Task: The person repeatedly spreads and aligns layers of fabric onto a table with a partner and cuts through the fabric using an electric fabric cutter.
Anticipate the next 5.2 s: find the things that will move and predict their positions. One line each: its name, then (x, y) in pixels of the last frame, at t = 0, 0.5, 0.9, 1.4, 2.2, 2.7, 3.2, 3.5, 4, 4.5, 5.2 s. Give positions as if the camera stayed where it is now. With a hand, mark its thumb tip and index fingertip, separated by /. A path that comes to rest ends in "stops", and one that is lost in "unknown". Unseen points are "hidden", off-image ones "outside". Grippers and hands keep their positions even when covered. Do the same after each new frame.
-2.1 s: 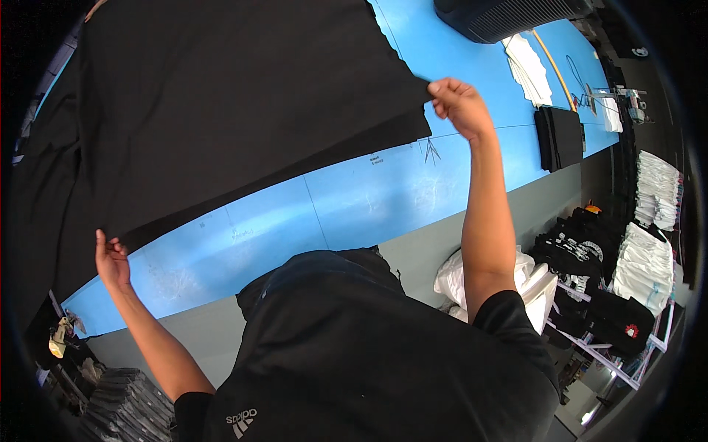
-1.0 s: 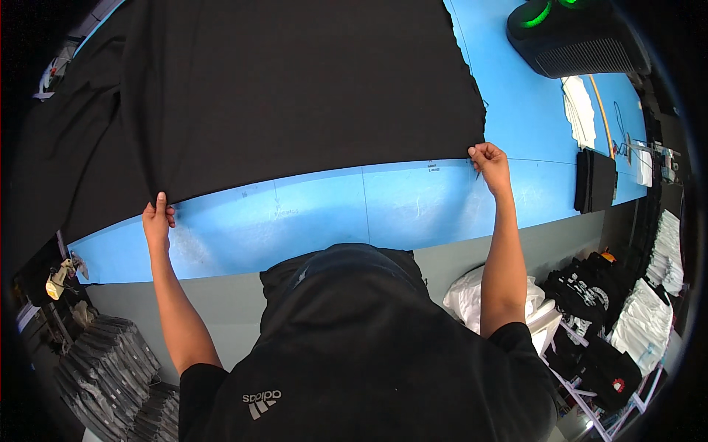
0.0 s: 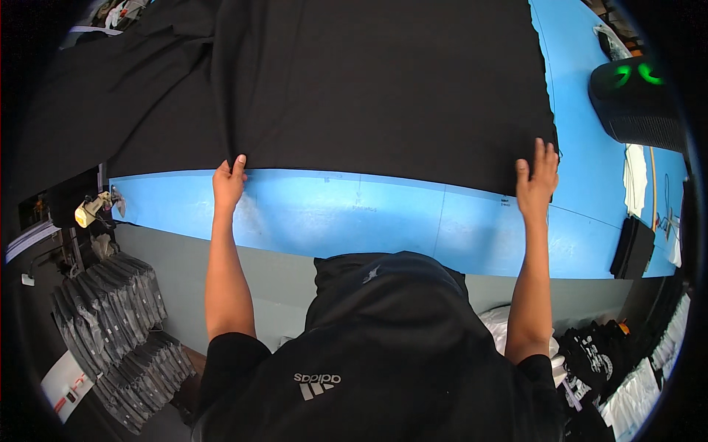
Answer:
black fabric sheet: (343, 88) (343, 89) (340, 84) (320, 79) (335, 65) (341, 58) (265, 52) (258, 50) (228, 52) (238, 90) (246, 94)
left hand: (242, 155)/(240, 171) (250, 158)/(246, 174) (258, 159)/(252, 175) (268, 167)/(260, 180) (318, 144)/(315, 118) (309, 143)/(306, 123) (282, 125)/(284, 111) (173, 109)/(184, 114) (116, 125)/(122, 113) (139, 153)/(146, 150) (142, 165)/(145, 168)

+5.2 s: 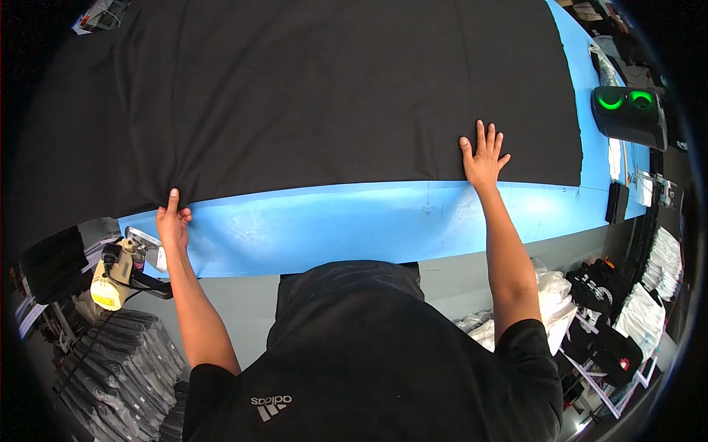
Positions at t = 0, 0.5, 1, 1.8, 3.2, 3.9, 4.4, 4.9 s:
black fabric sheet: (332, 91) (330, 96) (335, 96) (294, 107) (281, 69) (225, 103) (224, 106) (203, 115)
left hand: (173, 189)/(176, 194) (180, 193)/(180, 201) (172, 197)/(171, 203) (182, 188)/(181, 206) (157, 109)/(151, 108) (99, 208)/(107, 197) (130, 201)/(142, 206) (129, 201)/(137, 209)

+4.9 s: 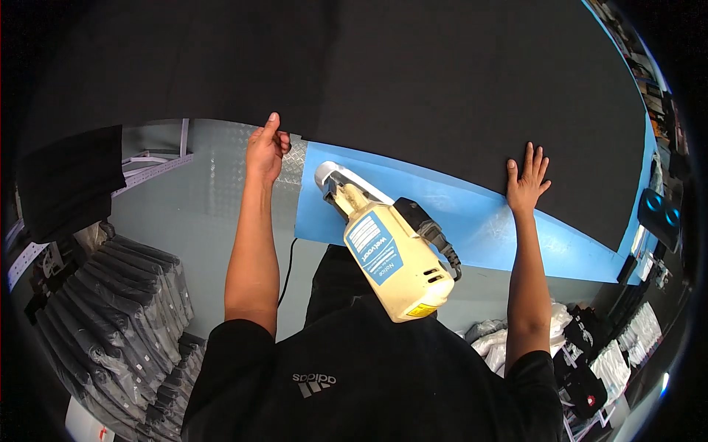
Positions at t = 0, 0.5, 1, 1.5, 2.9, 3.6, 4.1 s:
black fabric sheet: (442, 77) (461, 93) (480, 73) (480, 73) (480, 73) (439, 67) (437, 67)
cream electric fabric cutter: (389, 250) (389, 250) (389, 250) (389, 250) (421, 333) (375, 271) (367, 249)
left hand: (273, 113)/(279, 130) (272, 119)/(278, 139) (333, 83)/(320, 67) (368, 112)/(355, 71) (307, 212)/(314, 192) (291, 126)/(298, 126) (288, 132)/(294, 132)
right hand: (511, 160)/(531, 143) (497, 155)/(521, 138) (420, 147)/(444, 116) (427, 146)/(451, 116) (350, 342)/(377, 322) (335, 299)/(336, 293) (327, 272)/(339, 259)

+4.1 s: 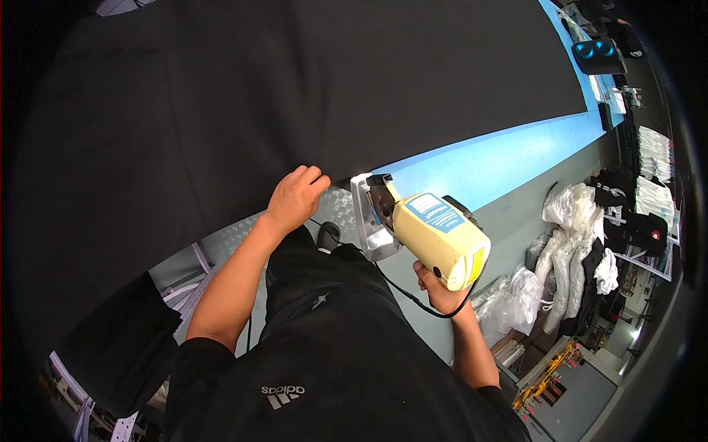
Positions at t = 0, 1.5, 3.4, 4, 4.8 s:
black fabric sheet: (387, 77) (428, 1) (441, 82) (439, 75) (450, 100)
black fabric sheet: hidden (146, 94) (103, 222) stops
cream electric fabric cutter: (429, 234) outside (454, 215) (466, 195) (466, 195)
left hand: (316, 189)/(323, 185) (333, 247)/(336, 242) (345, 176)/(339, 189) (333, 179)/(327, 192) (356, 159)/(342, 121)
right hand: (416, 268)/(417, 254) outside (480, 249)/(465, 217) (436, 117)/(442, 84) (448, 132)/(452, 104)

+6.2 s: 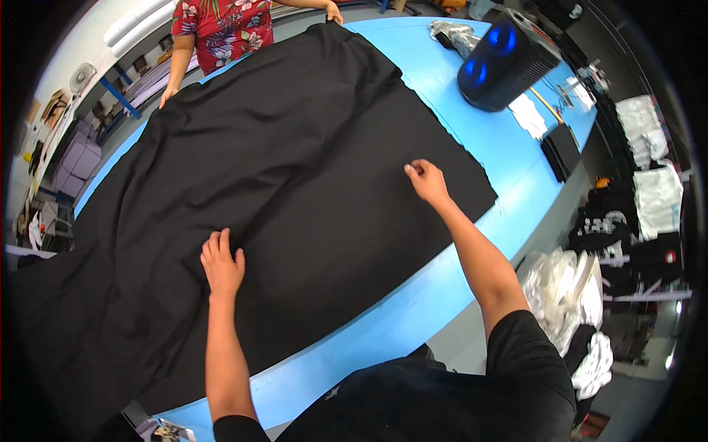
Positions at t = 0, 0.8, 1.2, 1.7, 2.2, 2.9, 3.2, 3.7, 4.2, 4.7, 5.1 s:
black fabric sheet: (221, 166) (299, 89) (308, 183) (300, 176) (348, 183) (368, 204) (381, 209) (379, 218) (375, 213) (378, 201) (367, 198)
left hand: (238, 251)/(228, 231) (92, 281)/(91, 272) (144, 280)/(140, 272) (266, 290)/(268, 296) (236, 306)/(245, 317) (288, 321)/(287, 327) (278, 328)/(280, 333) (281, 337)/(281, 339) (282, 333)/(284, 339) stops
right hand: (409, 167)/(416, 164) (452, 39)/(450, 44) (460, 121)/(462, 127) (455, 206)/(469, 199) (477, 163)/(480, 166) (475, 186)/(478, 189) (480, 190)/(482, 191) (478, 198)/(481, 197) (478, 200)/(482, 200) (492, 184)/(494, 186) (478, 199)/(481, 201)

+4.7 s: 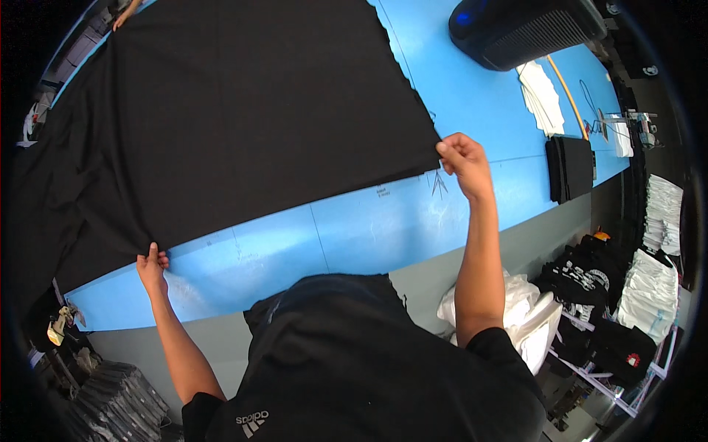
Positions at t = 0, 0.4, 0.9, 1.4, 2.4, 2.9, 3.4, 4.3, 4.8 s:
black fabric sheet: (243, 116) (246, 113) (251, 137) (240, 147) (224, 154) (204, 140) (204, 140) (123, 175) (130, 196)
left hand: (153, 241)/(155, 247) (156, 240)/(157, 248) (149, 241)/(150, 248) (157, 241)/(155, 252) (168, 244)/(167, 257) (243, 196)/(223, 172) (249, 192)/(230, 170) (64, 244)/(66, 231) (88, 262)/(90, 260)
right hand: (439, 147)/(442, 151) (423, 164)/(427, 168) (423, 162)/(427, 165) (427, 160)/(434, 157) (346, 166)/(360, 128) unknown

